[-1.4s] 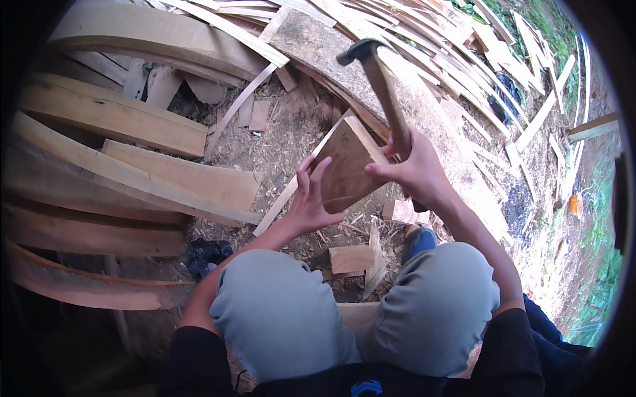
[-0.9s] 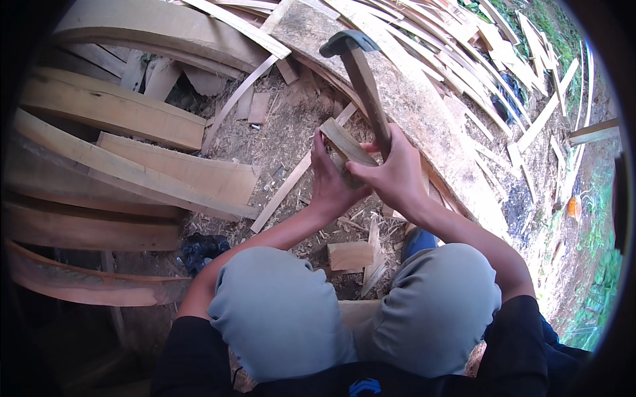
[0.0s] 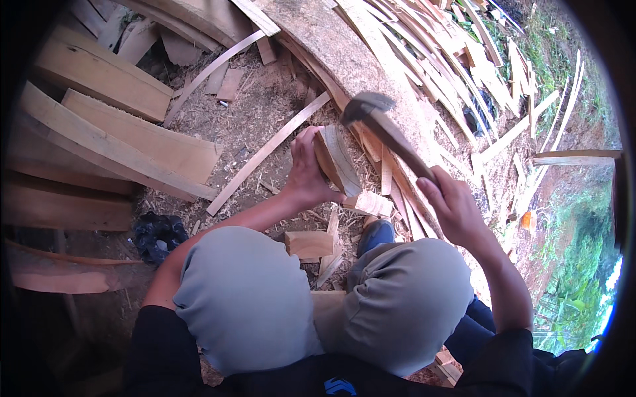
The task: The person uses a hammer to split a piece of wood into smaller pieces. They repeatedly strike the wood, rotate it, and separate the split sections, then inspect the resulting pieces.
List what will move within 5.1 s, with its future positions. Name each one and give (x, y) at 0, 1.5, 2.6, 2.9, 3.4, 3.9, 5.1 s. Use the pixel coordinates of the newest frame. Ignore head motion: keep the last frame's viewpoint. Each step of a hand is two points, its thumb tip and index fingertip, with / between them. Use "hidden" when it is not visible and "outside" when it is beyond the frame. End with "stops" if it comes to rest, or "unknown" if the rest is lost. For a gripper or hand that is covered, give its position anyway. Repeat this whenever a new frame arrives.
claw hammer with wooden handle: (399, 144) (394, 156) (391, 159) (394, 139) (388, 146) (389, 150) (431, 176)
short flat wooden plank: (337, 163) (340, 162) (340, 159) (341, 163) (343, 167) (343, 167) (279, 157)
left hand: (344, 195)/(319, 126) (343, 192)/(324, 126) (345, 191)/(323, 125) (345, 194)/(325, 128) (346, 196)/(327, 130) (348, 198)/(328, 128) (269, 167)/(263, 124)
right hand: (422, 179)/(431, 191) (423, 175)/(436, 185) (422, 183)/(435, 195) (429, 167)/(440, 183) (433, 170)/(441, 188) (431, 170)/(439, 188) (376, 225)/(398, 189)

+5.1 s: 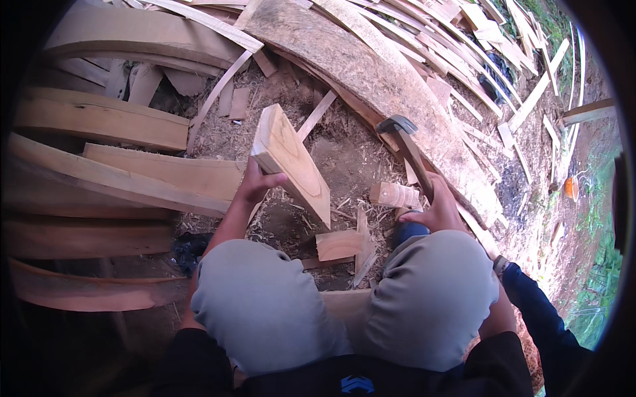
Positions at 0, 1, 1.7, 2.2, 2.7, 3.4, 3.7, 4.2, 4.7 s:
claw hammer with wooden handle: (415, 162) (397, 145) (398, 164) stops
short flat wooden plank: (294, 165) (296, 196) (288, 193) (293, 195) (293, 201) (293, 166) (281, 148) (254, 160) (266, 164)
thick cracked wooden block: (395, 196) (395, 196) (395, 196) (391, 198) (360, 184) (300, 120) (224, 139) (183, 160) (206, 154)
left hand: (283, 177)/(275, 136) (258, 186)/(285, 175) (266, 239)/(286, 220) (276, 239)/(287, 210) (290, 198)/(279, 143) (306, 191)/(269, 116) (315, 200)/(252, 114) (303, 202)/(204, 123) (309, 204)/(215, 124)
right hand: (404, 218)/(422, 177) (410, 170)/(418, 163) (412, 214)/(412, 186) (405, 207)/(408, 185) (374, 195)/(364, 174) (350, 152)/(318, 129) (324, 154)/(289, 158) (325, 179)/(306, 190) (337, 172)/(323, 191)

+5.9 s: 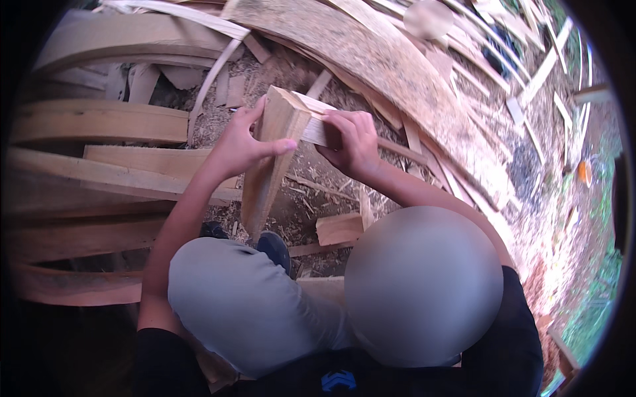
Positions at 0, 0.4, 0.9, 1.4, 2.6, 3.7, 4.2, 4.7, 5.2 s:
claw hammer with wooden handle: (397, 149) (397, 149) (397, 149) (397, 149) (397, 149) (397, 149) (397, 149) (372, 137) (373, 140)
short flat wooden plank: (271, 159) (273, 168) (274, 167) (292, 167) (296, 163) (287, 164) (284, 165) (283, 161) (277, 163)
thick cracked wooden block: (320, 123) (311, 146) (307, 147) (314, 152) (323, 156) stops
left hand: (292, 150)/(262, 100) (290, 154)/(275, 121) (290, 166)/(265, 126) (299, 188)/(283, 125) (302, 191)/(297, 127) (306, 190)/(296, 127) (285, 195)/(281, 132) (274, 194)/(280, 130) (279, 194)/(284, 130)
right hand: (320, 145)/(326, 117) (309, 166)/(323, 139) (308, 168)/(323, 143) (317, 181)/(327, 160) (330, 184)/(317, 127) (331, 181)/(314, 128) (326, 183)/(310, 127) (376, 152)/(374, 125) (392, 156)/(396, 148)

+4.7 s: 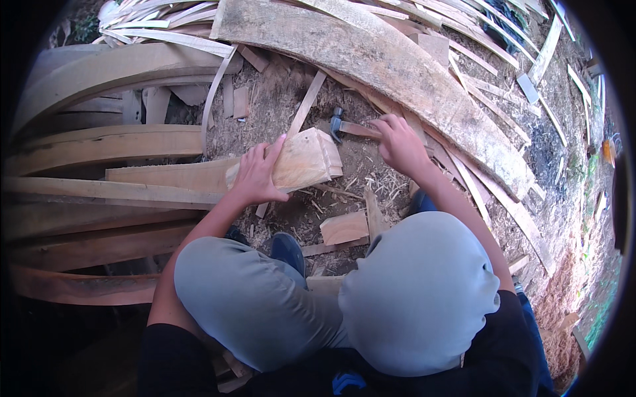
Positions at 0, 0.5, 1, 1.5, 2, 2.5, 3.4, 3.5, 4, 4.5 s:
claw hammer with wooden handle: (370, 133) (377, 135) (368, 105) (339, 108) (349, 136) (351, 146) (350, 136) (356, 136) (351, 145) (365, 138)
right hand: (381, 147)/(374, 120) (399, 150)/(403, 141) (405, 148)/(402, 126) (378, 142)/(387, 130) (378, 161)/(387, 152) (377, 167)/(390, 161) (378, 157)/(391, 150) (380, 160)/(393, 154) (376, 163)/(390, 162) (385, 160)/(397, 161)

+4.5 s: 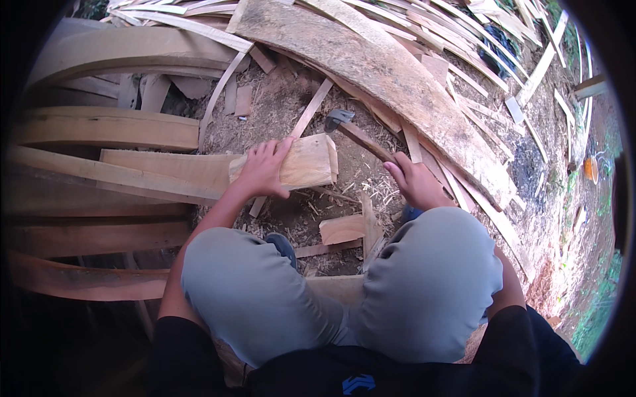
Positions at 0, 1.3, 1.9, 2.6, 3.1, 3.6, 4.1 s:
claw hammer with wooden handle: (370, 143) (344, 145) (351, 136) (386, 152) (412, 162) stops
thick cracked wooden block: (333, 159) (333, 159) (333, 159) (333, 159) (326, 150) (342, 147) (339, 151)
left hand: (284, 194)/(291, 136) (286, 190)/(294, 134) (285, 191)/(294, 135) (288, 193)/(288, 138) (290, 198)/(274, 140) (288, 202)/(278, 126) (294, 206)/(276, 124)
right hand: (387, 164)/(396, 167) (376, 159)/(391, 157) (377, 158)/(386, 152) (396, 168)/(405, 159) (334, 180)/(319, 115) (354, 178)/(331, 109) (352, 188)/(333, 108)

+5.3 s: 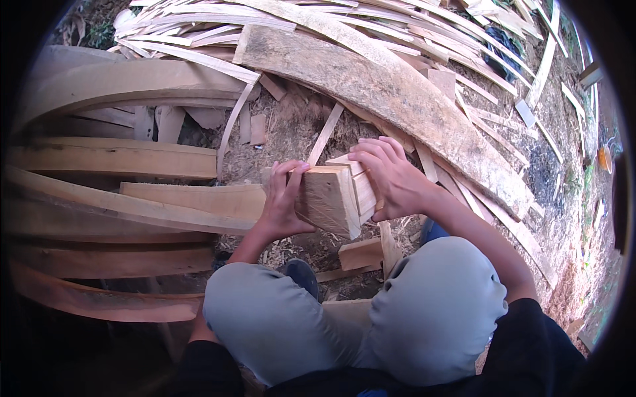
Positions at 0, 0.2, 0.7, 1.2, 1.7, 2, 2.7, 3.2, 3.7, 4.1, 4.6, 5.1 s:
short flat wooden plank: (320, 198) (321, 204) (327, 208) (333, 207) (328, 213) (334, 213) (334, 207) (332, 197) (343, 204) (300, 193) (324, 196) (313, 184)
thick cracked wooden block: (363, 187) (369, 193) (368, 191) (363, 184) (371, 184) (371, 189) (381, 204) (370, 151) (380, 184) (342, 172) (369, 173) (340, 138)
left hand: (315, 225)/(307, 164) (316, 231)/(320, 175) (322, 236)/(320, 177) (324, 237)/(318, 176) (323, 238)/(325, 180) (325, 244)/(324, 179) (330, 254)/(323, 176) (333, 244)/(325, 169) (338, 254)/(330, 175) (323, 242)/(283, 135) (340, 200)/(316, 162) (325, 184)/(307, 153)
right hand: (372, 212)/(353, 157) (375, 217)/(360, 167) (372, 220)/(362, 167) (363, 212)/(365, 164) (374, 207)/(359, 162) (370, 214)/(356, 174) (364, 210)/(362, 180) (378, 159)/(373, 135) (366, 199)/(374, 157) (336, 193)/(333, 145) (360, 193)/(344, 157) (347, 163)/(319, 125)

